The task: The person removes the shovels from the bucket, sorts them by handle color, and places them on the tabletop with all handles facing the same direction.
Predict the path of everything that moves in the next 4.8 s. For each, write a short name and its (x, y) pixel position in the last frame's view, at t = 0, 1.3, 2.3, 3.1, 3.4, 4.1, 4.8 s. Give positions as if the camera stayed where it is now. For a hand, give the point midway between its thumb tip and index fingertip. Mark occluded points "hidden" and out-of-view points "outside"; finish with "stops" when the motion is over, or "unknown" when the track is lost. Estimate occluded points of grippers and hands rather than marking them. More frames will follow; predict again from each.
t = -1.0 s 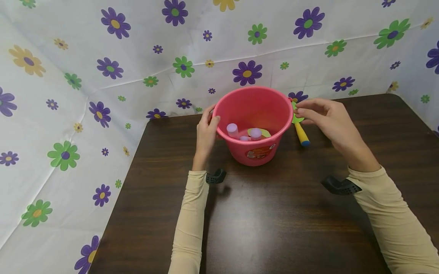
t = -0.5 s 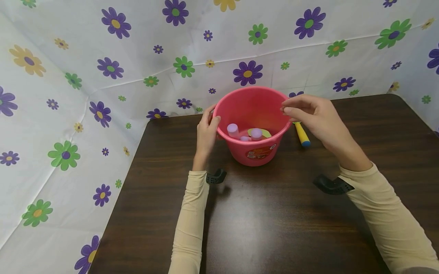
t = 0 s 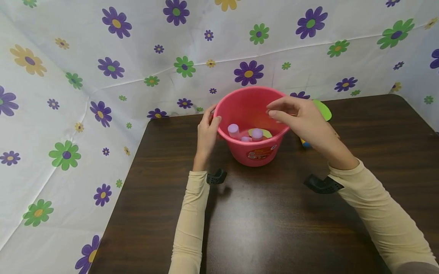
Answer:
right hand: (269, 109) (243, 118) (238, 126) (238, 133) (240, 136) (240, 135) (250, 133)

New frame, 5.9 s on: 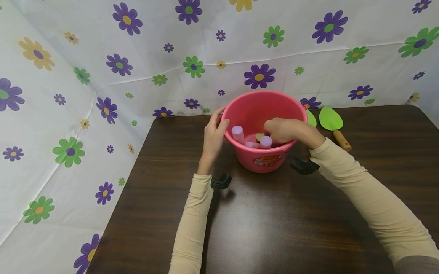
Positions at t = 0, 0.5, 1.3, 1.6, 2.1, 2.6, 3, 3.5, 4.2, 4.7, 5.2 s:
pale green shovel with wooden handle: (261, 136) (264, 136) (262, 136) (263, 136) (263, 136) (263, 135) (263, 135) (263, 135) (269, 124) (277, 118) (282, 115)
right hand: (269, 143) (272, 138) (269, 138) (269, 137) (271, 136) (272, 134) (268, 134) (268, 131) (275, 121) (283, 116) (289, 111)

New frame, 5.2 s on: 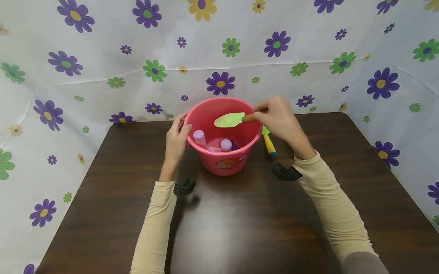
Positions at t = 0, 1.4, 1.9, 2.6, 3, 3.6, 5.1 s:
pale green shovel with wooden handle: (240, 119) (291, 101) (302, 102) (308, 105) (312, 109) (322, 115) (319, 127)
right hand: (246, 115) (313, 102) (327, 102) (333, 106) (335, 112) (343, 120) (335, 130)

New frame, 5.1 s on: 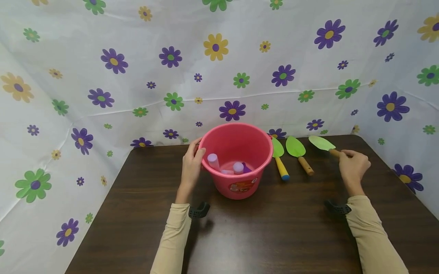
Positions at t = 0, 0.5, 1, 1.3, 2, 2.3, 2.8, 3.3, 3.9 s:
right hand: (347, 151) (344, 152) (342, 156) (337, 160) (335, 161) stops

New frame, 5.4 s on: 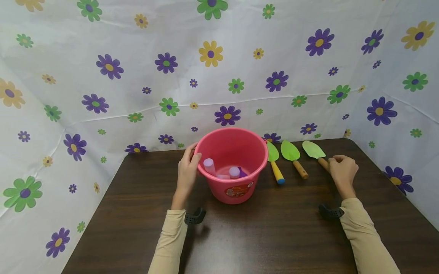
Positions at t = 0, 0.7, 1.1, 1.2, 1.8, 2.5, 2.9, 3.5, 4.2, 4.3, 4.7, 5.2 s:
right hand: (336, 157) (338, 147) (335, 140) (334, 138) (322, 132) (290, 131) (271, 137) (243, 151) (228, 166) (226, 168) (222, 175) (227, 177)

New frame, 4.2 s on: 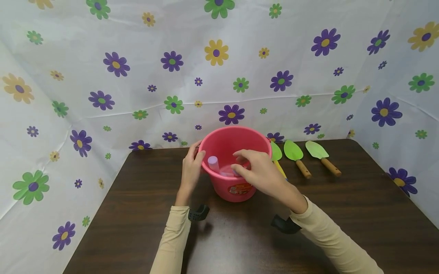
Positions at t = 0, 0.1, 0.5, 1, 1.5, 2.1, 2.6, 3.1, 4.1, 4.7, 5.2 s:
purple shovel with pink handle: (237, 172) (237, 172) (237, 172) (237, 169) (238, 167) (240, 167) (242, 165) (245, 163) (253, 163) (266, 152) (281, 144)
right hand: (232, 164) (231, 166) (226, 173) (231, 175) (235, 174) (238, 173) (239, 170) (240, 168) (253, 159) (273, 145) (293, 136)

